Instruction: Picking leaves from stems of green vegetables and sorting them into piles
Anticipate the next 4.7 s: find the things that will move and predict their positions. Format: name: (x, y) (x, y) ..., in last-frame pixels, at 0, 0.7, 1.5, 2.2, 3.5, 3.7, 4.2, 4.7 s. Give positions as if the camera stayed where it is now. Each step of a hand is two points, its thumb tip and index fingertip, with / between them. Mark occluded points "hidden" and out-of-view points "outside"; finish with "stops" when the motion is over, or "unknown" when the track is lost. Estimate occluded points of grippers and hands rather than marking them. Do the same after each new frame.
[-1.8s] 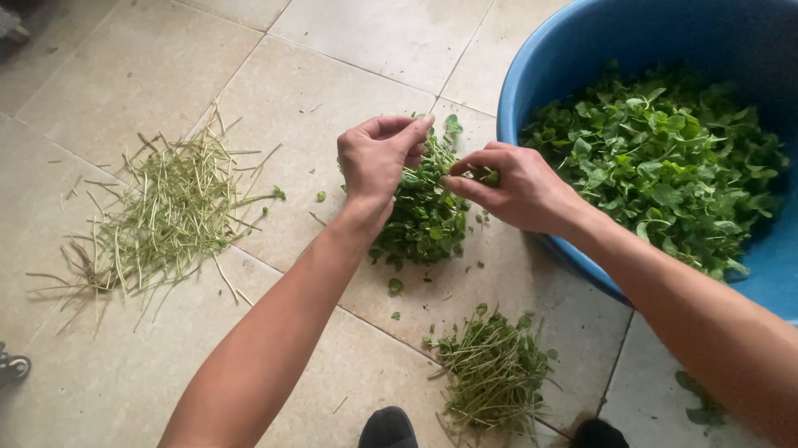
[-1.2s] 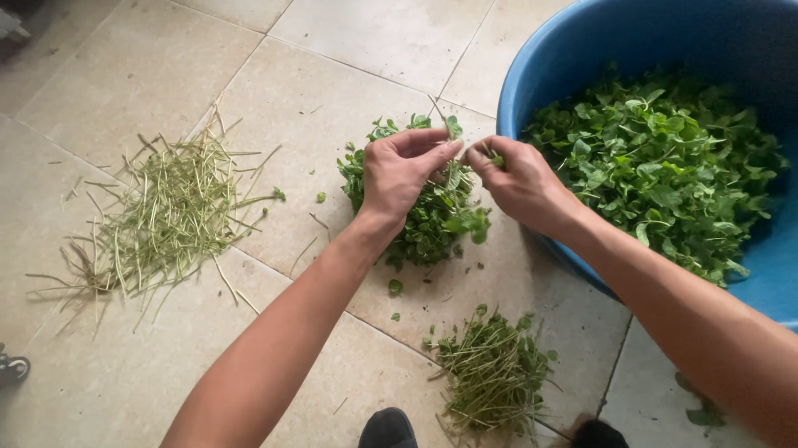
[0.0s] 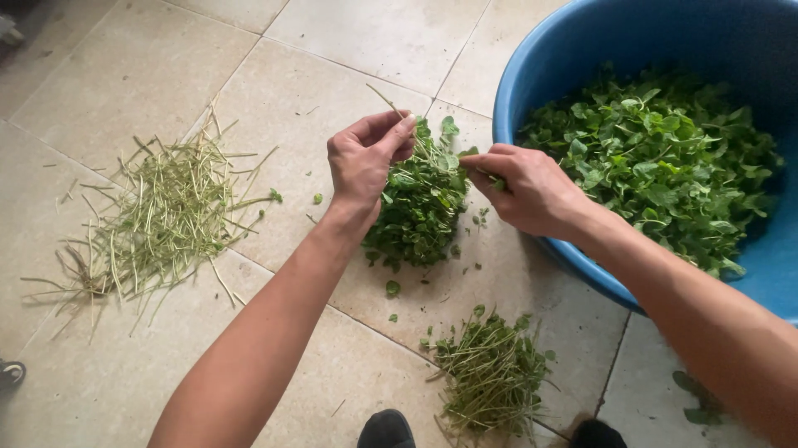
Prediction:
handful of green leaves: (494, 179) (519, 141) (523, 157) (550, 149) (472, 165) (472, 161) (480, 147) (486, 153)
leafy green sprig: (418, 134) (438, 132) (474, 227) hidden hidden hidden hidden hidden
long leafy green sprig: hidden hidden hidden (455, 153) (427, 167) (434, 157) (445, 130) (454, 149)
left hand: (412, 118)/(403, 115) (430, 118)/(420, 121) (474, 218)/(477, 206) (452, 173)/(460, 179) (406, 91)/(395, 91) (407, 91)/(396, 92) (448, 121)/(434, 109) (444, 120)/(432, 110)
right hand: (470, 177)/(460, 167) (512, 125)/(508, 137) (518, 115)/(509, 123) (541, 104)/(530, 108) (424, 166)/(423, 157) (436, 161)/(429, 160) (467, 132)/(457, 141) (448, 150)/(443, 154)

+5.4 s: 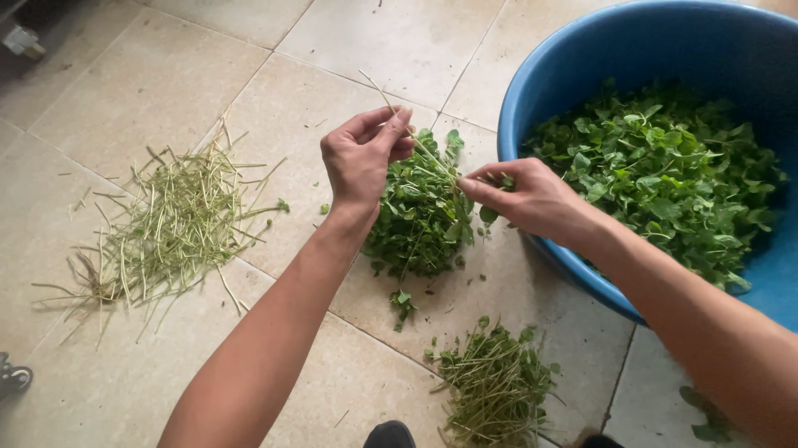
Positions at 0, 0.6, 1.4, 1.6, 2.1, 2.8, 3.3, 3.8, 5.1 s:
handful of green leaves: (500, 187) (487, 182) (497, 172) (500, 170) (507, 180) (524, 195) (518, 205) (506, 186) (515, 173)
long leafy green sprig: (426, 149) (439, 136) (442, 132) (435, 134) (443, 166) hidden hidden hidden hidden
leafy green sprig: (401, 299) (401, 299) (401, 299) (401, 299) (401, 299) (396, 299) (434, 237) (465, 197) (425, 149)
left hand: (405, 109)/(395, 108) (454, 138)/(441, 123) (458, 140)/(449, 128) (460, 146)/(446, 138) (478, 211)/(472, 196) (405, 276)/(402, 272) (431, 233)/(431, 220) (461, 204)/(463, 194) (425, 137)/(419, 144)
right hand: (459, 191)/(460, 190) (468, 170)/(460, 171) (482, 156)/(477, 161) (468, 163)/(466, 164) (490, 145)/(483, 156) (504, 152)/(495, 160) (482, 173)/(479, 184) (472, 196)/(478, 199) (496, 168)/(495, 171)

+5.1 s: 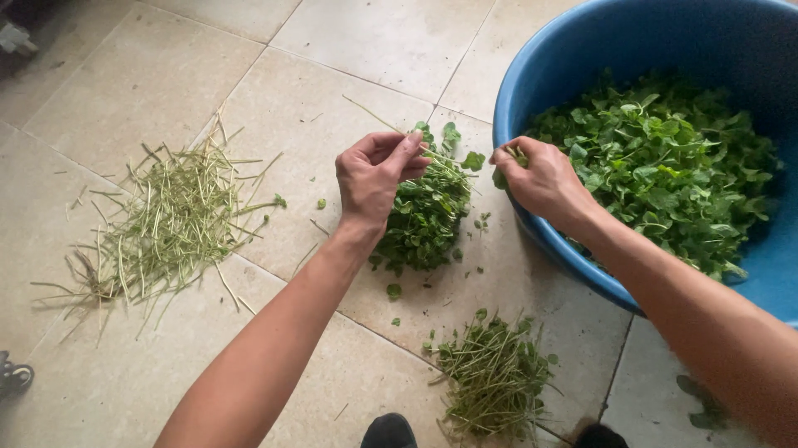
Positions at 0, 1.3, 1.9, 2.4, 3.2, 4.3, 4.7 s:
handful of green leaves: (509, 165) (543, 164) (548, 166) (483, 150) (497, 182) (499, 183) (508, 154)
leafy green sprig: hidden (468, 224) (434, 131) (428, 140) (437, 143) (452, 141) (472, 157)
left hand: (418, 131)/(412, 138) (475, 233)/(476, 230) (437, 94)/(437, 95) (418, 100)/(411, 103) (436, 122)/(420, 118) (443, 118)/(436, 113) (459, 141)/(453, 131)
right hand: (489, 161)/(489, 164) (533, 112)/(523, 123) (515, 130)/(508, 138) (437, 143)/(433, 144) (461, 157)/(449, 145) (463, 151)/(462, 167) (493, 131)/(490, 147)

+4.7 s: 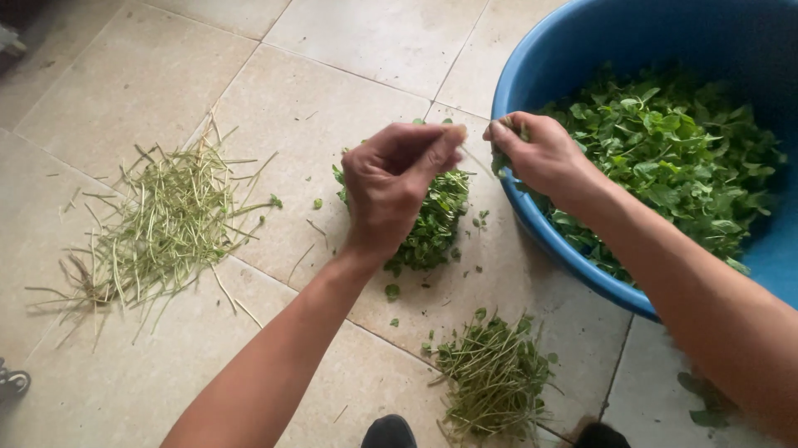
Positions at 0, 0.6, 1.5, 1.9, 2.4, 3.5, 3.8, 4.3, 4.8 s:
handful of green leaves: (509, 152) (551, 151) (494, 148) (486, 160) (493, 168) (497, 155) (516, 166) (526, 181) (486, 203)
leafy green sprig: hidden (463, 210) (441, 148) (453, 163) (452, 154) (465, 141) (466, 196) hidden hidden
leafy green sprig: hidden hidden hidden hidden hidden hidden hidden (437, 241) (453, 199)
left hand: (458, 139)/(453, 129) (471, 215)/(470, 211) (419, 98)/(416, 100) (453, 135)/(442, 125) (450, 134)/(438, 122) (458, 131)/(455, 128) (473, 191)/(473, 182) (445, 257)/(434, 251) (445, 213)/(447, 213)
right hand: (493, 129)/(490, 146) (536, 104)/(523, 108) (458, 148)/(454, 144) (459, 160)/(458, 161) (458, 159)/(461, 178) (476, 147)/(471, 156) (502, 132)/(491, 140) (495, 137)/(491, 149) (460, 204)/(469, 208)

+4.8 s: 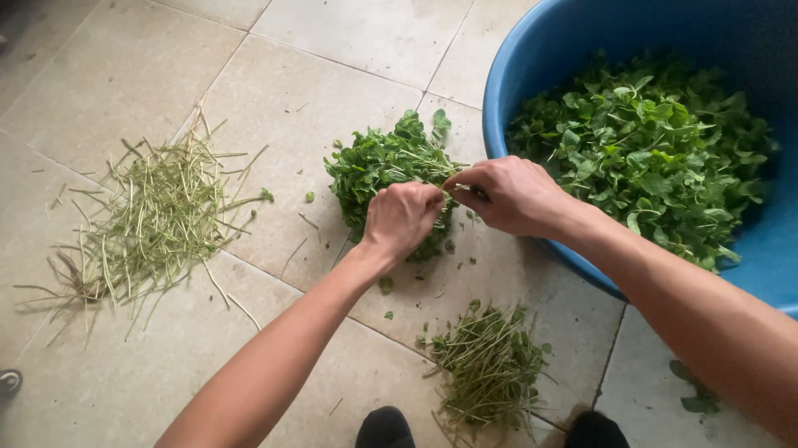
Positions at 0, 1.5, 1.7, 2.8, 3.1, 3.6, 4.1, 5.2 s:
handful of green leaves: (479, 193) (525, 162) (526, 163) (491, 141) (492, 162) (486, 154) (519, 155) (508, 168)
leafy green sprig: hidden (414, 136) (418, 138) (433, 183) (417, 148) (420, 117) hidden hidden
left hand: (438, 204)/(440, 204) (405, 148)/(413, 156) (409, 138)/(415, 141) (429, 161)/(435, 161) (412, 132)/(408, 134) (430, 115)/(428, 119) (462, 317)/(466, 304) (425, 155)/(425, 146)
right hand: (452, 194)/(461, 199) (494, 127)/(492, 141) (489, 129)/(492, 144) (460, 155)/(469, 164) (461, 165)/(458, 174) (461, 146)/(461, 162) (510, 104)/(504, 121) (470, 129)/(465, 135)

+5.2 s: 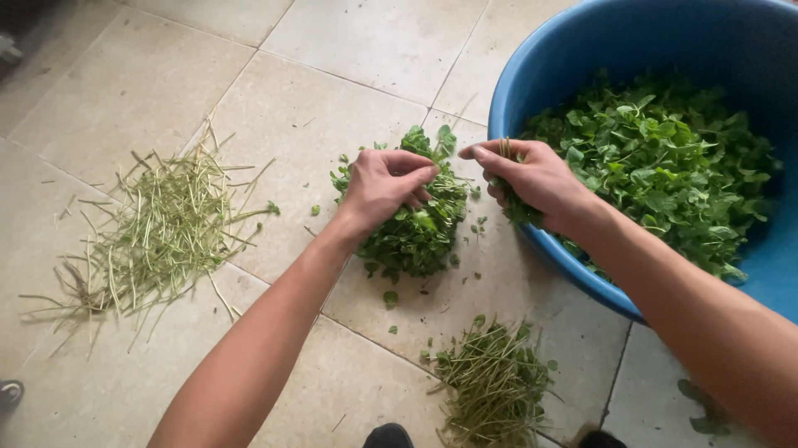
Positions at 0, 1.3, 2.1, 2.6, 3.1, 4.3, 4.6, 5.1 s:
handful of green leaves: (512, 189) (482, 189) (527, 172) (539, 183) (515, 189) (484, 168) (490, 148) (519, 170)
leafy green sprig: (433, 174) (430, 155) hidden hidden hidden hidden hidden hidden
leafy green sprig: hidden hidden hidden (436, 157) (429, 136) (442, 129) (455, 140) (467, 323)
left hand: (430, 174)/(431, 165) (435, 153)/(429, 155) (450, 282)/(449, 280) (427, 170)/(431, 178) (440, 123)/(431, 119) (439, 118)/(430, 119) (444, 133)/(441, 132) (465, 326)/(463, 312)
right hand: (475, 151)/(470, 155) (453, 191)/(458, 211) (520, 120)/(512, 133) (511, 135)/(509, 146) (482, 156)/(476, 158) (448, 141)/(457, 166) (463, 139)/(470, 158) (501, 120)/(496, 137)

